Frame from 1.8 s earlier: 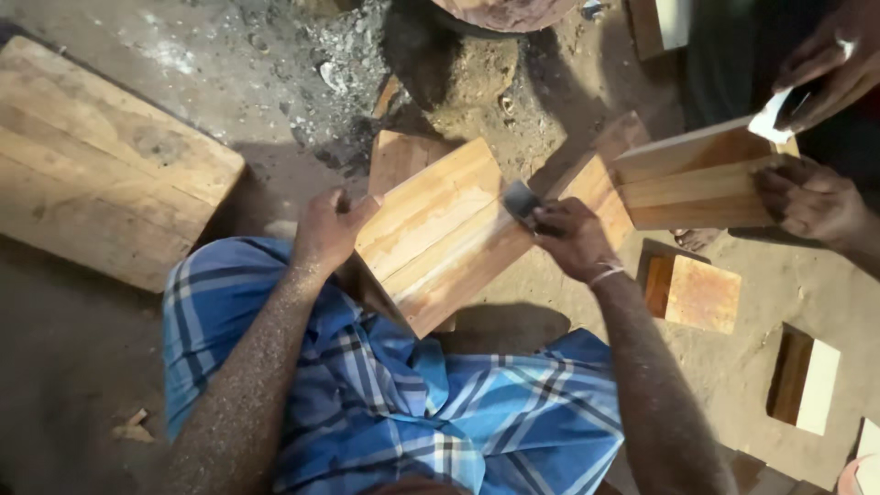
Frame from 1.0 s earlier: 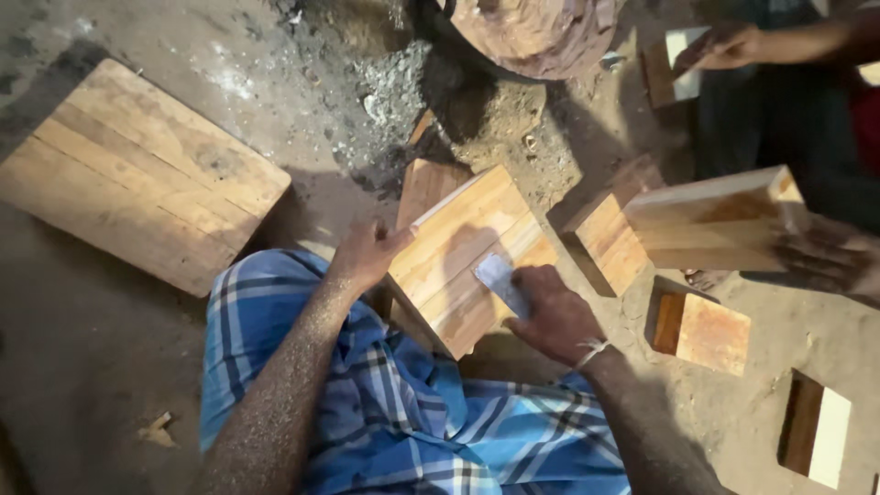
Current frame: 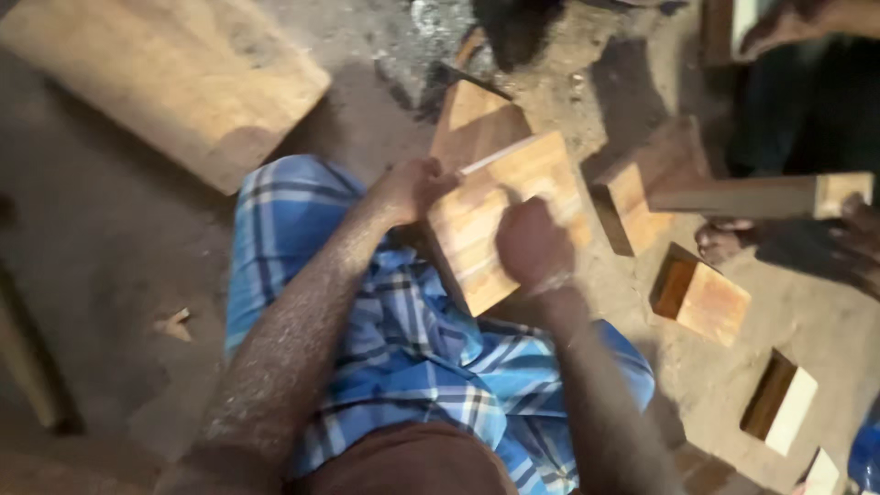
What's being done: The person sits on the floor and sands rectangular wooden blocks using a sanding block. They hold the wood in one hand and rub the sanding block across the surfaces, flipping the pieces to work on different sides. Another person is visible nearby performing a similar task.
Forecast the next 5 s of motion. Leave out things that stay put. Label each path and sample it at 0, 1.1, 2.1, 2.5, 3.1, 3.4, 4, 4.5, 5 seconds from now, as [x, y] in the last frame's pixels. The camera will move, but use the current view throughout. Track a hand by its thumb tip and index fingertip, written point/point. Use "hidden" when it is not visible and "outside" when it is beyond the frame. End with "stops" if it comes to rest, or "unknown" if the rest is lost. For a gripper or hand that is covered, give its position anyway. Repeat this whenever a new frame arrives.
wooden block with white face: [506, 220] [481, 194] [475, 191] [478, 190] [480, 186] [485, 189] [506, 210] [504, 211] [492, 212]
flat metal scraper blade: [514, 201] [599, 246] [537, 272] [521, 252] [559, 253] [541, 283] [463, 260] [494, 265] [563, 227]
left hand: [456, 177]/[440, 182] [442, 253]/[431, 228] [427, 134]/[411, 135] [422, 145]/[412, 147] [426, 146]/[418, 145] [431, 141]/[422, 137] [455, 176]/[446, 159] [446, 182]/[437, 169] [436, 181]/[420, 169]
right hand: [505, 205]/[519, 216] [600, 247]/[600, 222] [503, 286]/[550, 266] [493, 278]/[519, 253] [556, 281]/[558, 267] [549, 306]/[547, 292] [459, 293]/[468, 265] [493, 286]/[503, 263] [554, 265]/[560, 245]

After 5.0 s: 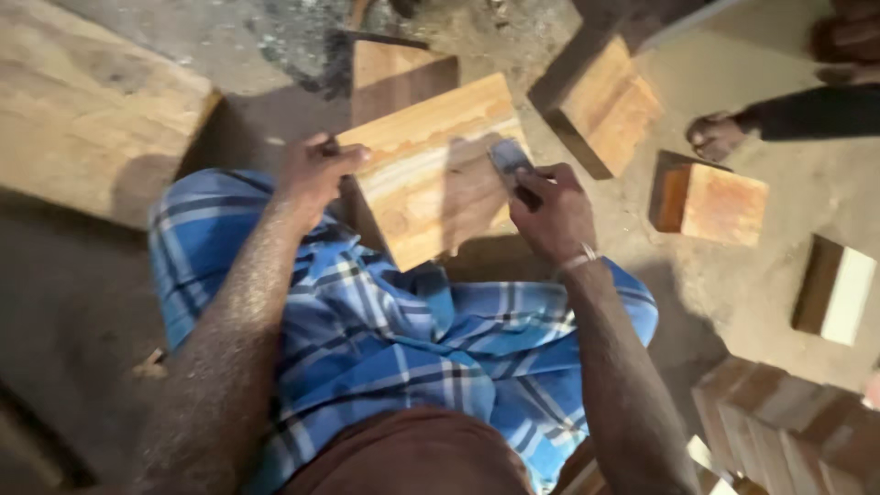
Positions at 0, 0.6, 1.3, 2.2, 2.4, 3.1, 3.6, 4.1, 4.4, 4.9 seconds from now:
wooden block with white face: [437, 170] [434, 169] [405, 102] [439, 117] [421, 129] [424, 133] [422, 130] [432, 181] stops
flat metal scraper blade: [513, 165] [484, 173] [574, 18] outside [551, 91] outside [506, 256] [605, 25] outside outside
left hand: [365, 155]/[351, 147] [365, 155]/[358, 151] [380, 205]/[337, 157] [492, 169]/[438, 68] [467, 171]/[408, 87] [424, 131]/[394, 87] [458, 127]/[396, 79] [436, 189]/[476, 174] [412, 218]/[443, 175] [392, 228]/[420, 173]
right hand: [513, 209]/[516, 185] [467, 203]/[477, 189] [591, 63]/[588, 32] outside [570, 116]/[563, 64] [480, 65]/[459, 31] [523, 308]/[521, 280] [613, 98]/[620, 50] outside outside

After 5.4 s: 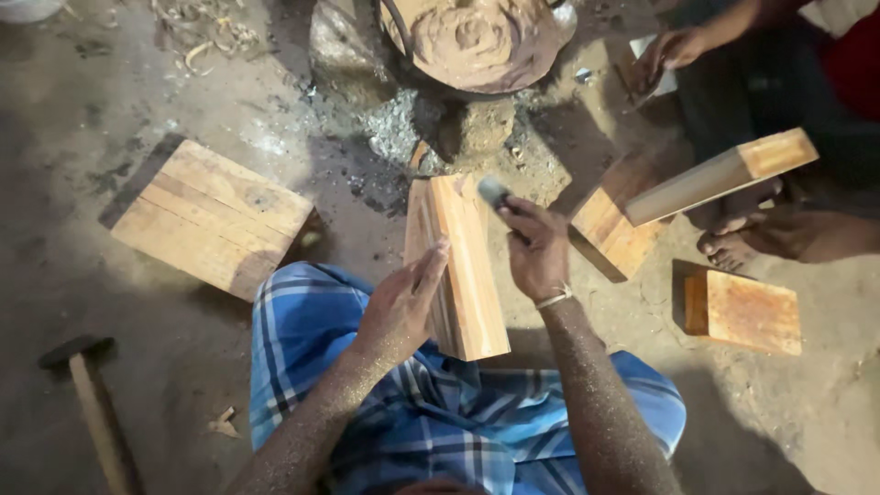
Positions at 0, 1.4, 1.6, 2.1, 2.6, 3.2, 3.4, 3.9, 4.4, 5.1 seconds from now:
wooden block with white face: [461, 267] [463, 226] [475, 254] [495, 280] [475, 245] [477, 244] [476, 242] [504, 259] [491, 255] [482, 247]
flat metal scraper blade: [496, 195] [576, 264] [545, 201] [485, 83] [529, 218] [512, 208] [530, 326] [600, 364] [538, 234] [537, 302]
left hand: [421, 302]/[441, 244] [493, 289]/[460, 268] [508, 331]/[490, 320] [504, 350]/[510, 345] [478, 345]/[464, 246] [476, 327]/[454, 243] [468, 300]/[458, 236] [480, 272]/[523, 210] [468, 327]/[494, 283] [465, 342]/[492, 285]
right hand: [506, 235]/[499, 210] [587, 301]/[582, 272] [556, 162]/[555, 136] [500, 84]/[498, 78] [532, 251]/[537, 213] [543, 250]/[525, 223] [557, 379]/[534, 344] [595, 400]/[606, 362] [542, 271]/[545, 238] [577, 352]/[550, 317]

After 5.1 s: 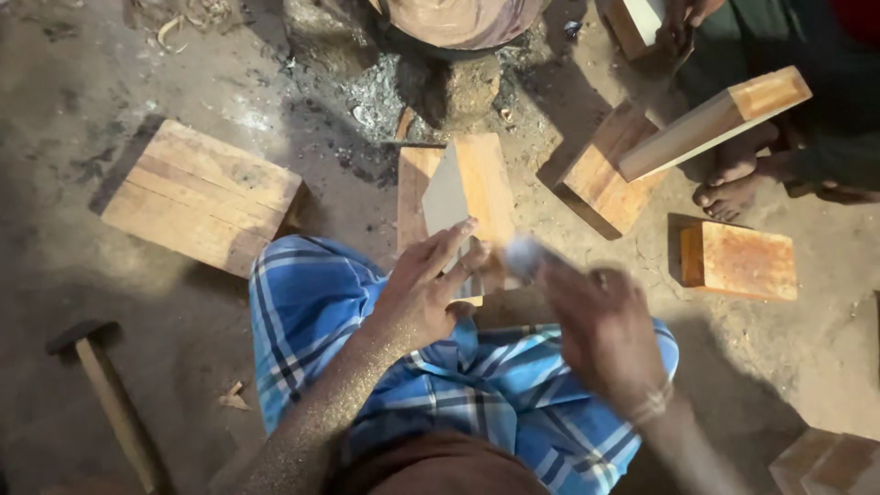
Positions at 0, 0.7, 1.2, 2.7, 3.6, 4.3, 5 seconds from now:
wooden block with white face: [470, 209] [471, 215] [467, 207] [465, 209] [463, 208] [473, 229] [474, 228]
flat metal scraper blade: [527, 258] [536, 219] [525, 292] [490, 138] [546, 314] [487, 162] [528, 329]
left hand: [460, 304]/[482, 245] [493, 283]/[471, 246] [483, 286]/[482, 257] [446, 180]/[438, 154] [486, 208]/[461, 143] [430, 250]/[455, 203] [453, 217]/[449, 167]
right hand: [567, 305]/[539, 272] [562, 270]/[555, 240] [569, 345]/[530, 301] [498, 177]/[496, 147] [555, 355]/[552, 328] [505, 204]/[504, 174] [550, 364]/[536, 343]

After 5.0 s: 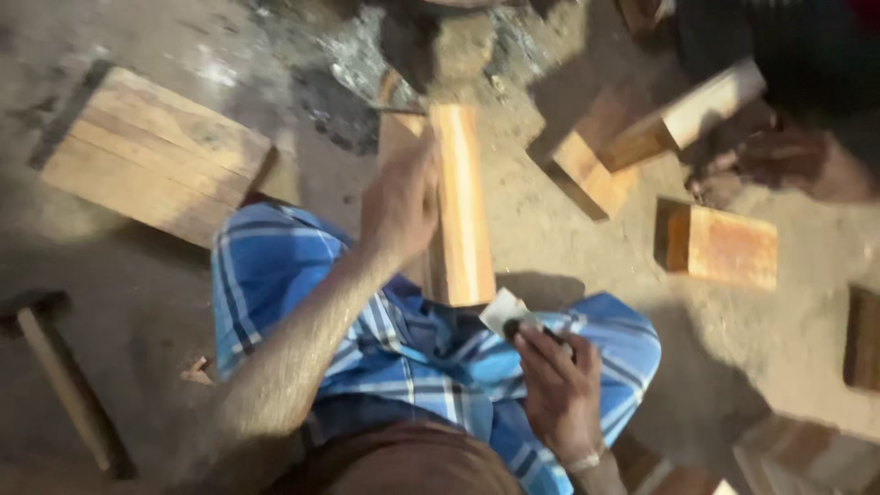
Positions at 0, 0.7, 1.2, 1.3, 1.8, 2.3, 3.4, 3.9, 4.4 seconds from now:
wooden block with white face: [458, 206] [460, 179] [463, 180] [468, 183] [494, 193] [465, 170] [458, 179] [453, 178] [449, 179]
flat metal scraper blade: [509, 316] [532, 233] [511, 88] [499, 104] [531, 297] [596, 227] [529, 84] [512, 95] [519, 258]
left hand: [436, 193]/[434, 137] [479, 268]/[448, 221] [465, 283]/[445, 214] [464, 289]/[443, 221] [613, 396]/[618, 293] [555, 198]/[524, 78] [443, 266]/[466, 226] [427, 263]/[444, 200] [433, 271]/[444, 199]
right hand: [530, 354]/[516, 332] [527, 273]/[534, 243] [513, 143]/[505, 118] [520, 158]/[506, 132] [534, 341]/[539, 316] [582, 244]/[590, 215] [553, 89]/[536, 67] [521, 152]/[510, 121] [554, 310]/[528, 276]

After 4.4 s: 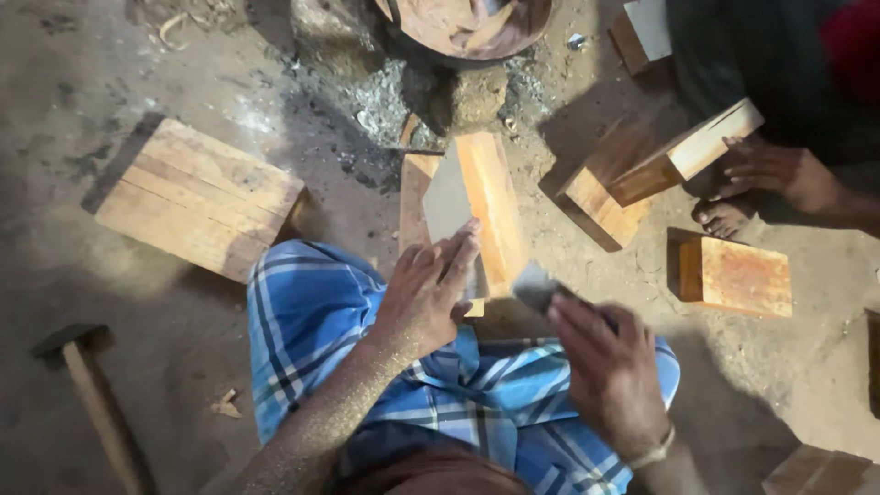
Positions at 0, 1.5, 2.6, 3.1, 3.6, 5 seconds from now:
wooden block with white face: [476, 217] [469, 211] hidden outside hidden hidden
flat metal scraper blade: [542, 290] [517, 243] [658, 409] hidden hidden [557, 296]
left hand: [459, 303]/[471, 236] [488, 294]/[439, 250] unknown
right hand: [576, 340]/[551, 307] [550, 300]/[539, 270] [631, 436]/[640, 412] outside outside [567, 315]/[547, 303]

